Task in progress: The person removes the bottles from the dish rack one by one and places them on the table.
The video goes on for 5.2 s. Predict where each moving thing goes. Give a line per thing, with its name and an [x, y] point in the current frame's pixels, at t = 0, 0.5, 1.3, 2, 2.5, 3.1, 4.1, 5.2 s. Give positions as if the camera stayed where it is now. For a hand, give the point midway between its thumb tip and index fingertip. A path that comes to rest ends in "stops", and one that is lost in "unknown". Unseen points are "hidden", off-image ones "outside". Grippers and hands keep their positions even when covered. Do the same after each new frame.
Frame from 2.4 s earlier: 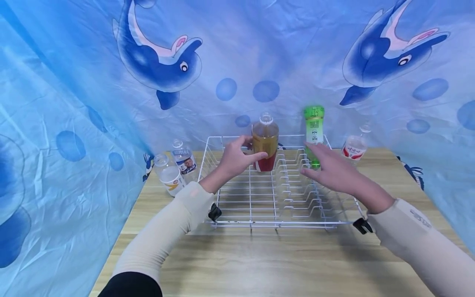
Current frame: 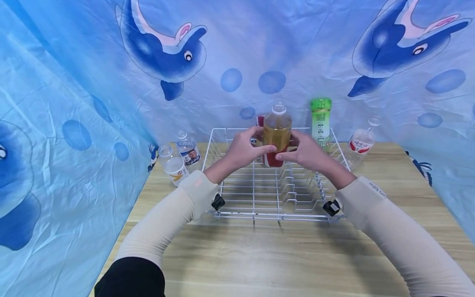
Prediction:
bottle with red and gold label: [277, 136] [284, 136] [296, 138] [319, 136] [348, 133] [372, 137] [377, 151] [360, 164]
left hand: [269, 140] [267, 139] [237, 159] [214, 182] [211, 188] [208, 188] [204, 189] [204, 189]
right hand: [273, 144] [280, 144] [293, 144] [320, 148] [354, 145] [376, 148] [376, 162] [362, 178]

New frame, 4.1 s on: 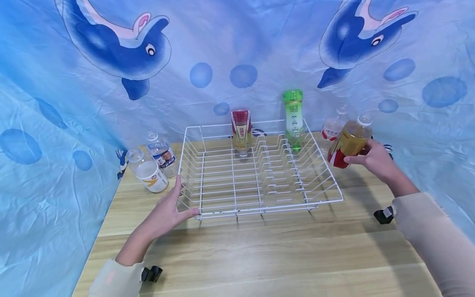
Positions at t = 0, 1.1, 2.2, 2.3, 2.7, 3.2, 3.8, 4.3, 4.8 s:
bottle with red and gold label: [350, 143] [334, 155] [323, 165] stops
right hand: [346, 149] [334, 164] [348, 138] [341, 138] [315, 132] [295, 131] [268, 125] [259, 126] [251, 126]

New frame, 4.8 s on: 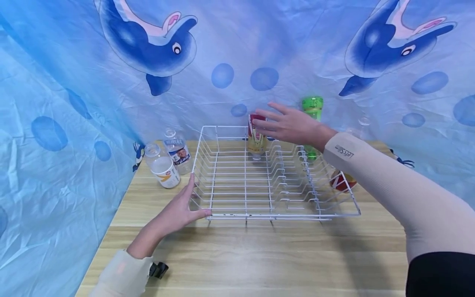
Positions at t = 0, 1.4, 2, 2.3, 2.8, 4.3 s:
bottle with red and gold label: [258, 136] [257, 137] [256, 137] [256, 136] [256, 137] [264, 124]
right hand: [268, 129] [253, 132] [253, 133] [252, 133] [253, 134] [265, 120]

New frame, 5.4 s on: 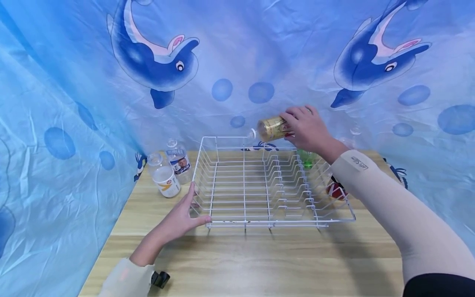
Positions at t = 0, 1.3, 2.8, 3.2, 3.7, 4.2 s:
bottle with red and gold label: [278, 128] [301, 122] [369, 144] [393, 153] [401, 174] [380, 194]
right hand: [279, 127] [301, 127] [364, 150] [387, 158] [397, 179] [378, 199]

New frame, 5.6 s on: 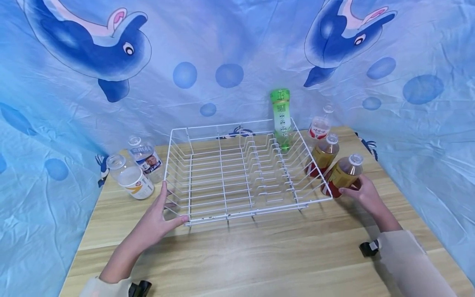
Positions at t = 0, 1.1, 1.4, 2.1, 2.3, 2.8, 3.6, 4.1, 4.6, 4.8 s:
right hand: [342, 180] [338, 111] [319, 104] [306, 110] [300, 116] [280, 120] stops

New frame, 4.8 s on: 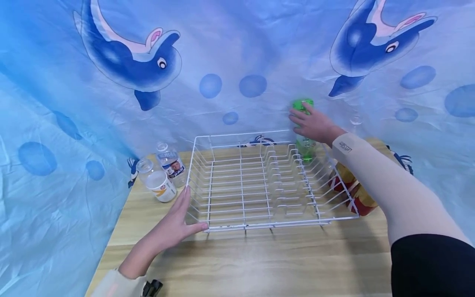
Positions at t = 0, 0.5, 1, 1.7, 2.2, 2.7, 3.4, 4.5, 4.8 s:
green tea bottle: [304, 131] [307, 123] [310, 118] [310, 122] [297, 132] [287, 136] [278, 133] [270, 141] [260, 139]
left hand: [192, 206] [195, 205] [203, 193] [223, 167] [235, 156] [248, 153] [263, 146] [267, 158] [260, 155]
right hand: [303, 130] [306, 122] [310, 115] [311, 118] [296, 125] [288, 134] [272, 145] [283, 146] [314, 176]

